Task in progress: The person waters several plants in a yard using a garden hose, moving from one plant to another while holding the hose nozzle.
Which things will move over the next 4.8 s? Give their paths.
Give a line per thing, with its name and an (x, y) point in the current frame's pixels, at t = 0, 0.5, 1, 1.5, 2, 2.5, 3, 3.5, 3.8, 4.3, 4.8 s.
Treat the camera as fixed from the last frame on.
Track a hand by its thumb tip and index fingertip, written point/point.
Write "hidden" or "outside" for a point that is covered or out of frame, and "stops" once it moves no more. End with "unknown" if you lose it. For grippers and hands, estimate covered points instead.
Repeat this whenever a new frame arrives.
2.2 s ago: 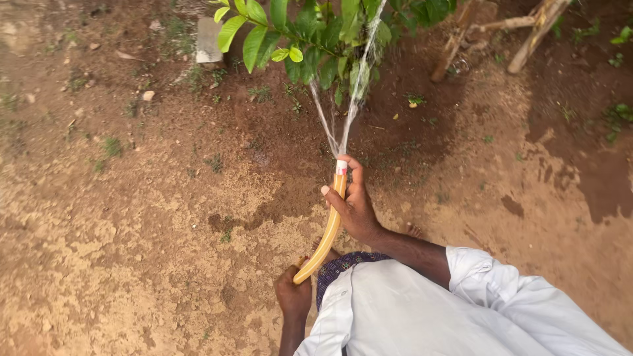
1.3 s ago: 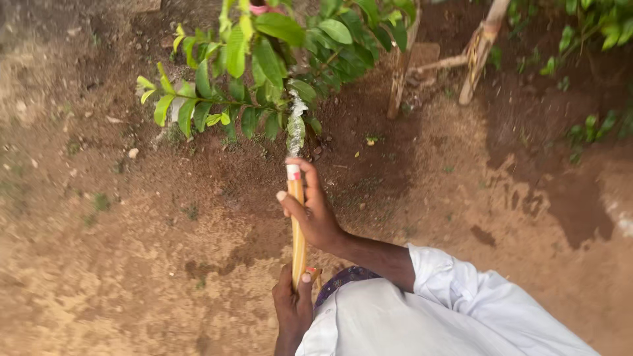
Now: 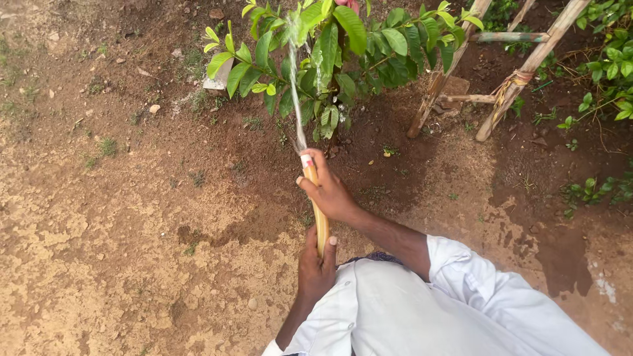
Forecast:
yellow garden hose: (319, 216) (359, 214) (364, 216) (361, 212) (351, 216) (359, 216) (359, 215) (354, 218) (349, 223) (353, 226) (376, 186)
left hand: (332, 240)/(324, 221) (361, 241)/(349, 217) (367, 242)/(354, 212) (364, 240)/(352, 210) (358, 244)/(343, 217) (362, 243)/(349, 213) (362, 245)/(350, 215) (359, 246)/(346, 219) (357, 249)/(341, 224) (360, 253)/(345, 225) (388, 217)/(364, 181)
right hand: (301, 180)/(304, 155) (353, 174)/(364, 150) (360, 177)/(369, 158) (352, 176)/(363, 147) (340, 182)/(348, 151) (356, 178)/(369, 150) (351, 182)/(364, 151) (344, 183)/(355, 152) (341, 186)/(354, 156) (343, 191)/(356, 159) (363, 139)/(376, 106)

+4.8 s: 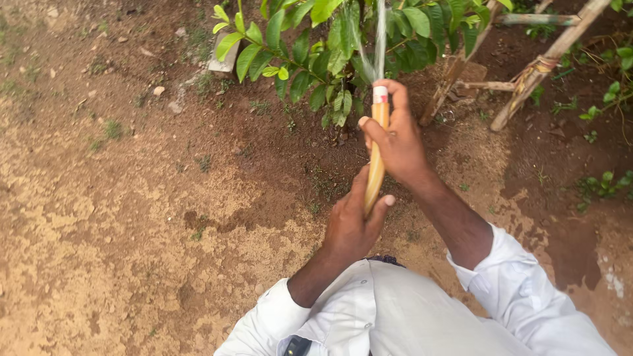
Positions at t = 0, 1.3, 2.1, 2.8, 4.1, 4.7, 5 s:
yellow garden hose: (377, 168) (380, 169) (381, 165) (399, 172) (406, 151) (405, 157) (413, 163)
left hand: (388, 198)/(365, 163) (488, 257)/(475, 239) (397, 192)/(394, 206) (409, 203)/(404, 212) (411, 194)/(396, 153) (410, 202)/(394, 158) (409, 204)/(400, 163)
right hand: (364, 120)/(378, 85) (368, 118)/(382, 83) (355, 125)/(359, 98) (376, 135)/(378, 114) (393, 99)/(402, 70) (388, 114)/(391, 93) (410, 121)/(421, 101)

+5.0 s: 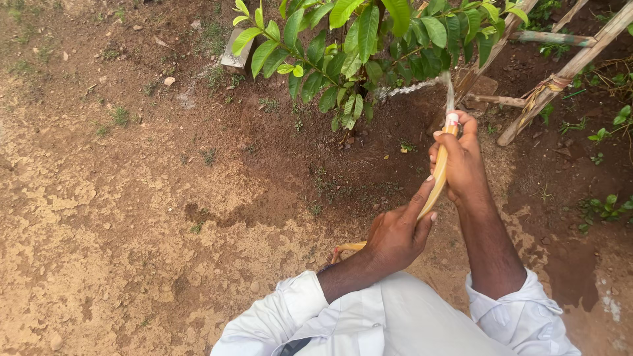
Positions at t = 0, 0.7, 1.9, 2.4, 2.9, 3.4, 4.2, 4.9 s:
yellow garden hose: (439, 176) (435, 176) (449, 184) (437, 181) (407, 182) (397, 187) (429, 179) (429, 180)
left hand: (433, 218)/(428, 175) (436, 222)/(425, 178) (438, 226)/(437, 184) (436, 228)/(427, 185) (413, 221)/(397, 182) (408, 223)/(387, 186) (430, 221)/(419, 180) (430, 224)/(419, 182)
right hand: (438, 134)/(452, 115) (423, 130)/(431, 101) (454, 142)/(478, 116) (429, 140)/(443, 114) (392, 140)/(400, 118) (370, 151)/(372, 124) (422, 133)/(435, 103) (417, 143)/(427, 108)

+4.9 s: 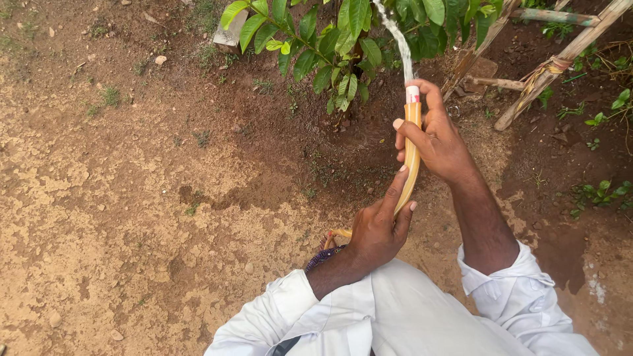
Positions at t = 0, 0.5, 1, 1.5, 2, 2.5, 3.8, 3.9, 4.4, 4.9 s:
yellow garden hose: (412, 163) (420, 168) (413, 161) (393, 161) (387, 164) (402, 158) (413, 167) (419, 168) (416, 169) (364, 183)
left hand: (412, 207)/(401, 165) (415, 208)/(408, 166) (413, 209)/(401, 162) (403, 205)/(384, 162) (401, 205)/(376, 163) (404, 204)/(389, 159) (405, 210)/(396, 165) (407, 211)/(401, 168) (408, 215)/(401, 170) (364, 217)/(353, 188)
right hand: (401, 126)/(412, 89) (420, 125)/(436, 102) (402, 116)/(413, 91) (371, 118)/(376, 83) (349, 126)/(344, 92) (390, 106)/(405, 69) (414, 116)/(428, 96) (426, 116)/(444, 94) (412, 120)/(424, 97) (358, 143)/(380, 103)

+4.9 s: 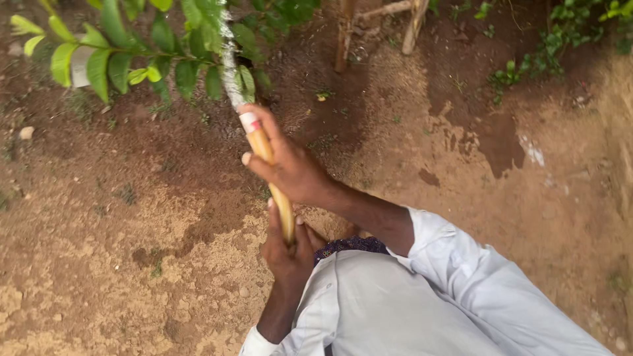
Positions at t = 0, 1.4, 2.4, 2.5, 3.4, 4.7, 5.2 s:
yellow garden hose: (277, 190) (285, 197) (278, 197) (282, 198) (307, 152) (265, 163) (269, 154)
left hand: (297, 219)/(271, 198) (303, 219)/(274, 201) (301, 220)/(268, 204) (302, 219)/(269, 203) (331, 175)/(296, 156) (290, 188)/(256, 170) (296, 177)/(262, 161)
right hand: (249, 156)/(250, 108) (249, 159)/(245, 115) (240, 163)/(233, 118) (246, 169)/(237, 121) (266, 124)/(253, 82) (227, 133)/(215, 89) (233, 128)/(220, 92)

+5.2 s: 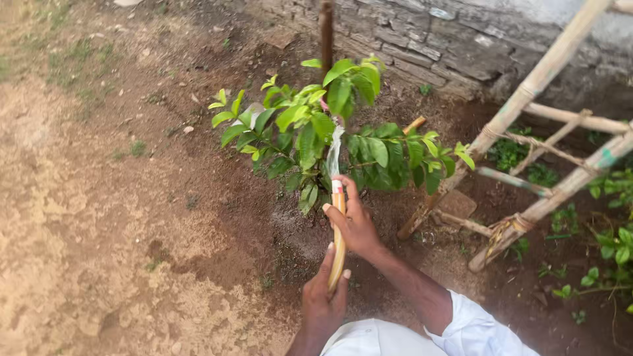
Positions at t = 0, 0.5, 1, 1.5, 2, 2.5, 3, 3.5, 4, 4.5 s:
yellow garden hose: (339, 242) (321, 249) (355, 250) (358, 260) (356, 262) (347, 262) (343, 268) (340, 276) (356, 272) (355, 270)
left hand: (347, 274)/(330, 244) (334, 276)/(313, 248) (357, 280)/(346, 249) (356, 284)/(350, 255) (362, 290)/(347, 261) (355, 287)/(338, 261) (354, 295)/(334, 268) (352, 302)/(333, 275) (361, 300)/(348, 271) (358, 300)/(346, 271)
right hand: (328, 207)/(336, 179) (301, 213)/(304, 184) (350, 211)/(361, 187) (359, 226)/(368, 216) (347, 221)/(354, 200) (336, 221)/(344, 194) (327, 227)/(333, 200) (321, 238)/(326, 211) (347, 231)/(359, 201) (351, 230)/(364, 203)

